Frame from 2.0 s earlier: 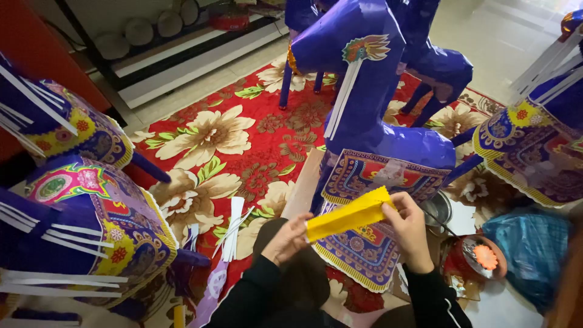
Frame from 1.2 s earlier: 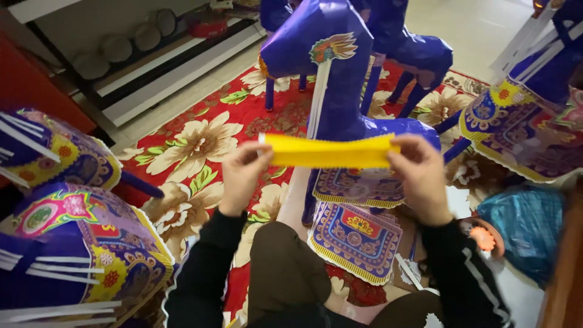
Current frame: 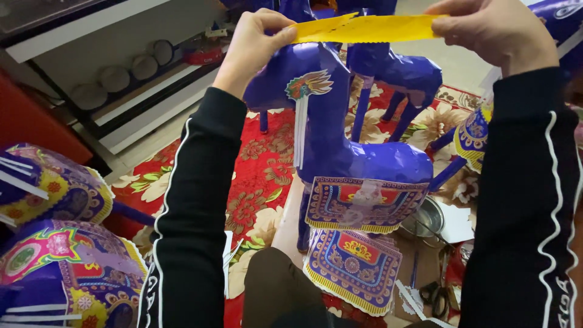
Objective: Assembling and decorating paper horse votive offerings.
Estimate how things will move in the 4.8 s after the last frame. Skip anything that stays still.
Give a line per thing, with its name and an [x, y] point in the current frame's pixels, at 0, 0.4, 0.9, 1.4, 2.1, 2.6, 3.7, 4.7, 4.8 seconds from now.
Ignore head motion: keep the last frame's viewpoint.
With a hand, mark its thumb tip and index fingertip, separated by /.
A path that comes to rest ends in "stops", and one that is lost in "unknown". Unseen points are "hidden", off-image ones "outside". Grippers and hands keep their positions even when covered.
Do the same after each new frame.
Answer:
yellow serrated paper mane strip: [364, 29] [366, 33] [366, 32] [363, 36] [354, 44] [348, 50] [337, 61] [344, 65] [342, 65]
right hand: [438, 24]/[430, 14] [434, 37]/[428, 23] [431, 36]/[425, 24] [427, 43]/[425, 38] [416, 59]/[412, 51] [403, 73]/[399, 67] [366, 108]/[362, 102] [377, 110]/[375, 99] [370, 111]/[369, 102]

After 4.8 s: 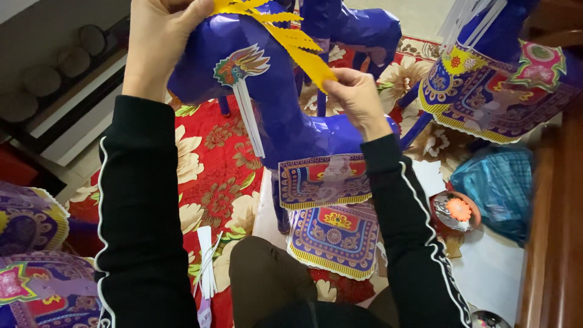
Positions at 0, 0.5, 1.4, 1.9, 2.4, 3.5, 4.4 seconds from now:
yellow serrated paper mane strip: [284, 35] [279, 33] [275, 20] [276, 22] [275, 18] [279, 16] [268, 22]
left hand: [209, 4]/outside [208, 3]/outside outside outside [214, 0]/[214, 2] outside outside
right hand: [326, 83]/[324, 72] [301, 88]/[298, 81] [296, 89]/[296, 79] [300, 91]/[307, 67] [299, 80]/[308, 56] [303, 90]/[304, 73] [342, 177]/[336, 169]

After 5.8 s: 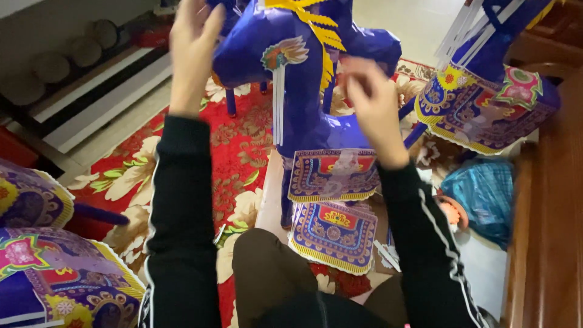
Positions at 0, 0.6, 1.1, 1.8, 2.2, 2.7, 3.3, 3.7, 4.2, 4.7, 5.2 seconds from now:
yellow serrated paper mane strip: [319, 29] [341, 28] [366, 9] hidden hidden [355, 107] [375, 113] [389, 102] [406, 53] stops
purple paper horse: [314, 129] [328, 138] [342, 132] [363, 126] [344, 107] [342, 151] [357, 159] [367, 155] [364, 143] stops
left hand: [219, 12]/outside [298, 216]/[299, 203] [310, 228]/[308, 219] [327, 250]/[323, 229] [279, 226]/[281, 221] [279, 240]/[279, 235] [294, 230]/[284, 218] [297, 223]/[291, 215] [275, 242]/[273, 232] stops
right hand: [350, 82]/[344, 75] [284, 233]/[276, 226] [282, 180]/[295, 161] [303, 145]/[318, 138] [303, 162]/[308, 152] [361, 188]/[354, 181] [365, 212]/[378, 196] [372, 208]/[384, 194] [393, 205]/[395, 200] [387, 229]/[388, 221] [386, 227]/[378, 228]

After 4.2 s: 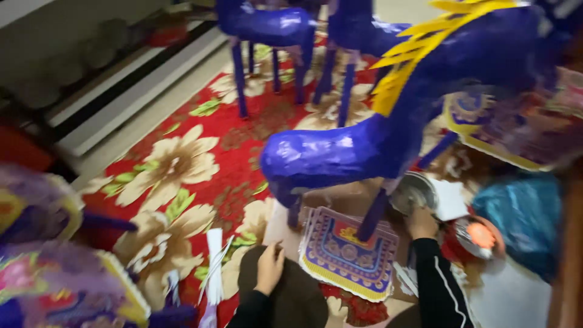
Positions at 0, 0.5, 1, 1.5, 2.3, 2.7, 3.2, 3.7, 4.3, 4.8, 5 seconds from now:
thin glue brush with white tip: hidden hidden hidden [445, 210] [481, 137] [477, 134] [467, 142] hidden hidden hidden hidden
left hand: [283, 249]/[281, 239] [281, 248]/[281, 245] [281, 246]/[281, 240] [284, 238]/[277, 228] [306, 234]/[291, 218] [304, 234]/[296, 222] [303, 231]/[294, 223] [289, 233]/[276, 213] [272, 246]/[272, 241] [276, 247]/[275, 245] [276, 247]/[275, 245]
right hand: [410, 211]/[413, 206] [404, 237]/[406, 228] [403, 234]/[394, 234] [435, 237]/[441, 232] [478, 202]/[481, 181] [467, 200]/[475, 176] [466, 196]/[468, 174] [424, 235]/[426, 230] [415, 215]/[418, 221] [406, 243]/[408, 230] [395, 234]/[401, 226]

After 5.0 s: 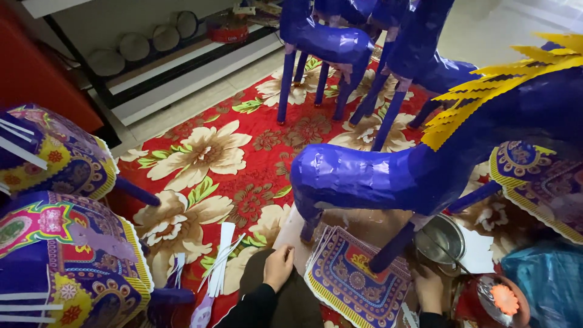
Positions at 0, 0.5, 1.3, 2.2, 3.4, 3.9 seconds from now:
thin glue brush with white tip: hidden hidden hidden [311, 222] [431, 243] [375, 232]
left hand: [293, 249]/[292, 248] [295, 247]/[294, 245] [297, 237]/[289, 219] [314, 241]/[309, 228] stops
right hand: [414, 268]/[422, 261] [420, 263]/[409, 262] [438, 291]/[432, 282] [314, 247]/[317, 239] [418, 261]/[426, 260] [370, 246]/[377, 246]

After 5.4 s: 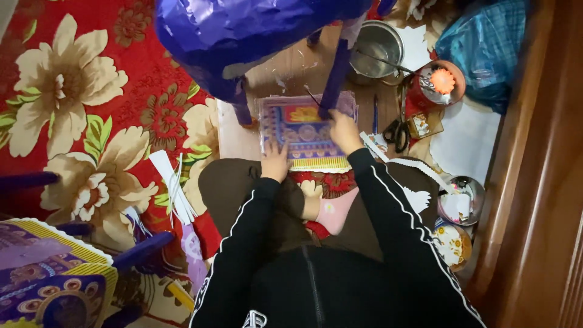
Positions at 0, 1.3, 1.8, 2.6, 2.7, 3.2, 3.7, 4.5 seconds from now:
white paper strip tassel: hidden hidden hidden hidden hidden hidden [303, 143] outside
left hand: [292, 162]/[287, 139] [290, 164]/[285, 140] [272, 153]/[262, 135] [160, 169]/[160, 167] [155, 170]/[157, 171] [225, 153]/[225, 149] [314, 114]/[315, 105] unknown
right hand: [333, 121]/[330, 110] [353, 185]/[346, 172] [336, 160]/[328, 145] [368, 97]/[370, 89] [368, 94]/[375, 84] [303, 146]/[298, 138] [325, 107]/[327, 102] outside

